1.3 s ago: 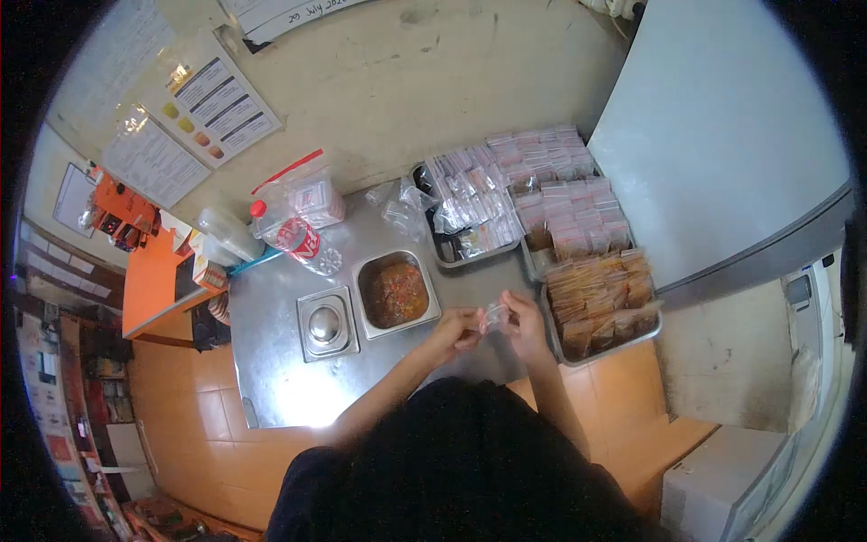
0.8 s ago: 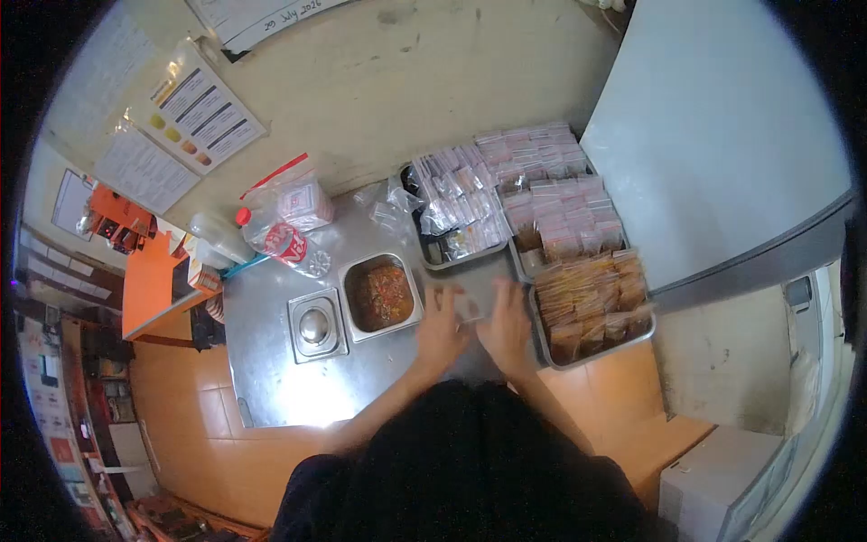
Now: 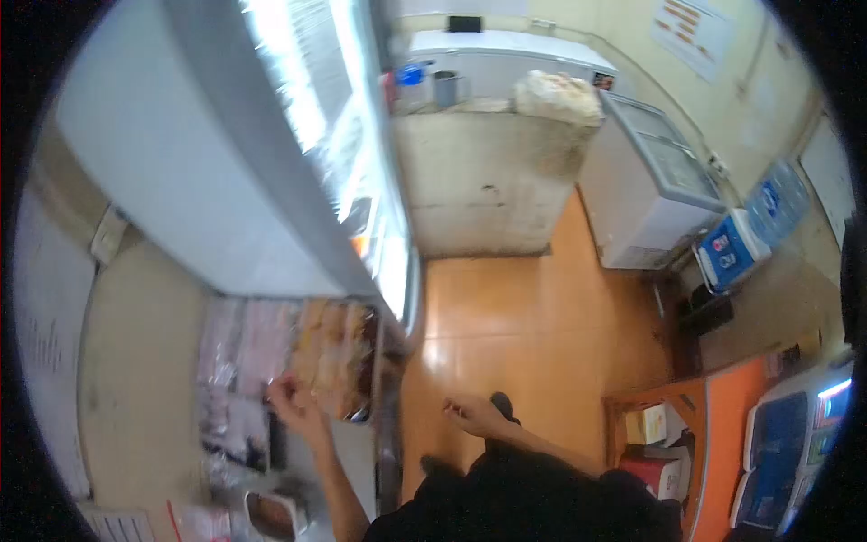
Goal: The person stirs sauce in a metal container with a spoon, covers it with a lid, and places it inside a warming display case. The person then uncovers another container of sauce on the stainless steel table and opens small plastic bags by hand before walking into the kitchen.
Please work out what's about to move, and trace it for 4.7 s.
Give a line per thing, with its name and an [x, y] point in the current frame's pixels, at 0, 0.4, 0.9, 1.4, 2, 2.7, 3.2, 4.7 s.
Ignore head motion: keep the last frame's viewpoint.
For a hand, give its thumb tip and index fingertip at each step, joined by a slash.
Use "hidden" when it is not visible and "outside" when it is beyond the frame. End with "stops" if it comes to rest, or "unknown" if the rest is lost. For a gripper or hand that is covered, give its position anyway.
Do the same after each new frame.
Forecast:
left hand: [300, 379]/[294, 376] [533, 262]/[538, 259] [526, 171]/[521, 173] [535, 168]/[530, 172] [582, 179]/[581, 185] [495, 102]/[494, 107] [391, 67]/[391, 70] [306, 8]/[306, 5]
right hand: [446, 413]/[450, 408] [646, 228]/[651, 239] [670, 88]/[660, 87] [646, 51]/[641, 50] [524, 71]/[523, 73] [483, 87]/[483, 89] [395, 78]/[394, 80] [347, 68]/[348, 69]

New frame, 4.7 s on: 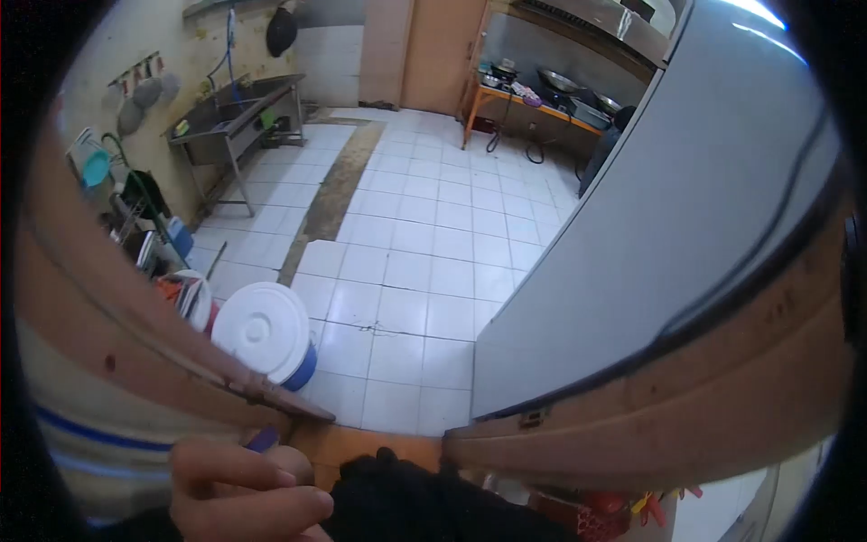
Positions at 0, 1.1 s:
left hand: outside [436, 46]/[441, 37]
right hand: [463, 473]/[463, 474] [471, 267]/[472, 272]

